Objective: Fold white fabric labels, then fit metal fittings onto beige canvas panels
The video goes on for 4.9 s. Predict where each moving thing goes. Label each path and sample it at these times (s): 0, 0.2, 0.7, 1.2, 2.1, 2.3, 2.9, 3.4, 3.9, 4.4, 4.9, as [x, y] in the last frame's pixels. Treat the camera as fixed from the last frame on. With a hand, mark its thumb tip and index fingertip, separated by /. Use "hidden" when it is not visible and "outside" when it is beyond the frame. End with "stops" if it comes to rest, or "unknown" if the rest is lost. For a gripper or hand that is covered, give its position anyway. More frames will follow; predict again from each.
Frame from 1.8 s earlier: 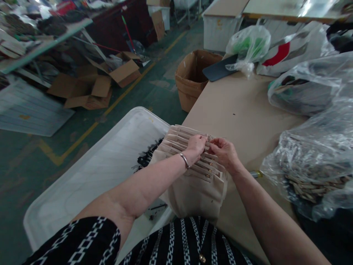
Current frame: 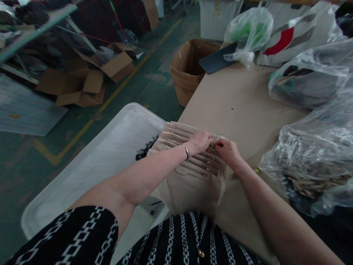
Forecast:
handful of beige pull tabs: hidden hidden [195, 150] [191, 153] hidden hidden [196, 155] [195, 161] hidden hidden hidden
left hand: [210, 140]/[210, 144] [209, 141]/[209, 143] [209, 134]/[208, 139] [207, 137]/[204, 146] [204, 147]/[203, 150] [202, 146]/[201, 149] [208, 140]/[207, 146] [207, 145]/[205, 150] [209, 154]/[206, 158] [207, 155]/[205, 158] [205, 150]/[202, 154]
right hand: [218, 146]/[214, 147] [218, 146]/[214, 147] [202, 152]/[196, 149] [209, 145]/[207, 146] [214, 151]/[209, 151] [214, 150]/[210, 150] [200, 152]/[200, 149] [203, 154]/[205, 156] [214, 155]/[213, 155] [215, 159]/[212, 160] [213, 157]/[212, 158]

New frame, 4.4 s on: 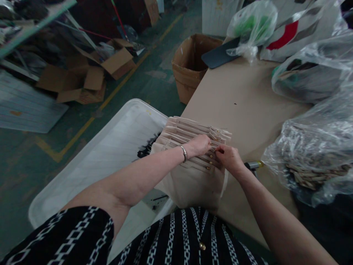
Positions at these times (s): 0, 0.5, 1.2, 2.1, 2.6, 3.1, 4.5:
left hand: [210, 148]/[208, 151] [208, 143]/[206, 147] [213, 146]/[210, 151] [212, 154]/[208, 156] [206, 152]/[205, 157] [209, 135]/[208, 150] [209, 159]/[206, 164]
right hand: [218, 152]/[215, 153] [216, 149]/[215, 151] [214, 146]/[212, 146] [214, 155]/[212, 156] [216, 156]/[212, 157] [211, 152]/[209, 150] [213, 159]/[211, 162]

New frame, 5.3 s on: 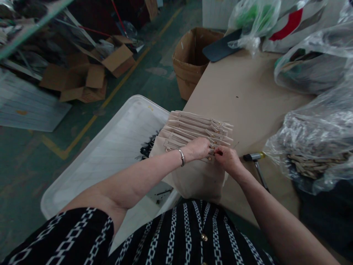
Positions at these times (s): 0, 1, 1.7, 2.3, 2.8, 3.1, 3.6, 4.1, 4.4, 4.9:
small mallet with yellow tip and black handle: [260, 174] [260, 174] [260, 174] [260, 174] [260, 174] [260, 174] [264, 179] [241, 138] [234, 138] [237, 137]
handful of beige pull tabs: hidden [203, 158] hidden hidden [310, 166] hidden hidden hidden hidden hidden
left hand: [209, 150]/[207, 153] [212, 149]/[208, 155] [206, 154]/[205, 160] [218, 144]/[212, 150] [313, 162]/[315, 164] [333, 157]/[336, 156] [223, 131]/[220, 118] [211, 134]/[214, 123] stops
right hand: [217, 155]/[214, 155] [211, 148]/[213, 149] [214, 160]/[212, 160] [217, 158]/[215, 159] [257, 191]/[253, 190] [261, 197]/[255, 191] [266, 196]/[265, 189] [243, 154]/[241, 149] [239, 152]/[237, 146] [241, 155]/[241, 148]

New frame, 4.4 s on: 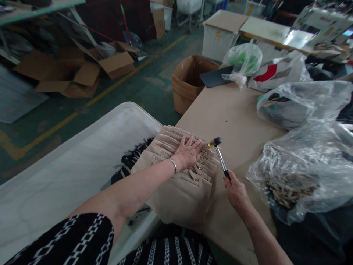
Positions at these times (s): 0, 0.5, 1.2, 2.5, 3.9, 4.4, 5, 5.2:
small mallet with yellow tip and black handle: [222, 161] [225, 161] [219, 172] [220, 182] [225, 195] [220, 200] [219, 205] [237, 201]
left hand: [201, 154]/[204, 143] [201, 154]/[204, 144] [201, 153]/[205, 143] [197, 169]/[199, 155] stops
right hand: [226, 176]/[224, 170] [227, 180]/[227, 171] [221, 188]/[221, 182] [223, 199]/[222, 195] [222, 213]/[222, 204] [223, 218]/[222, 212] [220, 226]/[219, 221] [236, 223]/[235, 215]

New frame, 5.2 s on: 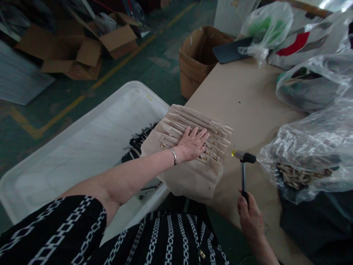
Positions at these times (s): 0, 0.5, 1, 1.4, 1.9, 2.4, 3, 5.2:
small mallet with yellow tip and black handle: [244, 180] [248, 171] [250, 170] [249, 167] [249, 171] stops
clear plastic bag of beige pull tabs: [310, 155] [310, 155] [310, 155] [310, 155] [310, 155] [340, 157] [341, 149] [243, 99]
left hand: [206, 146]/[209, 135] [213, 132]/[215, 133] [215, 130]/[213, 130] [204, 129]/[205, 130] [228, 184]/[239, 185] [272, 155]/[268, 145] [304, 141]/[293, 143] [255, 109]/[248, 108]
right hand: [242, 198]/[241, 192] [248, 188]/[250, 179] [248, 189]/[248, 180] [247, 185]/[243, 175] [269, 192]/[266, 180] [289, 186]/[302, 184] [315, 161]/[301, 157] [310, 176]/[306, 168]

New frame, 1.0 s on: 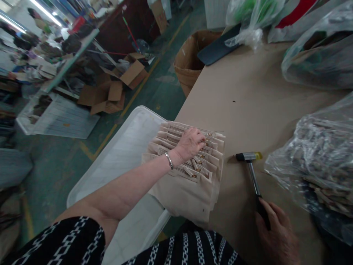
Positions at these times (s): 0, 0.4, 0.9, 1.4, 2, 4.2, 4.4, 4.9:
clear plastic bag of beige pull tabs: [320, 166] [320, 166] [320, 166] outside outside [237, 98] stops
left hand: [203, 143]/[203, 143] [187, 145]/[189, 145] [217, 211]/[231, 213] [286, 166]/[280, 152] [326, 147]/[311, 149] [239, 112]/[232, 112] [247, 165]/[238, 147] [252, 237]/[241, 215]
right hand: [257, 214]/[259, 200] [256, 208]/[251, 193] [283, 224]/[276, 205] [325, 214]/outside outside/[336, 167] outside/[348, 187] outside outside

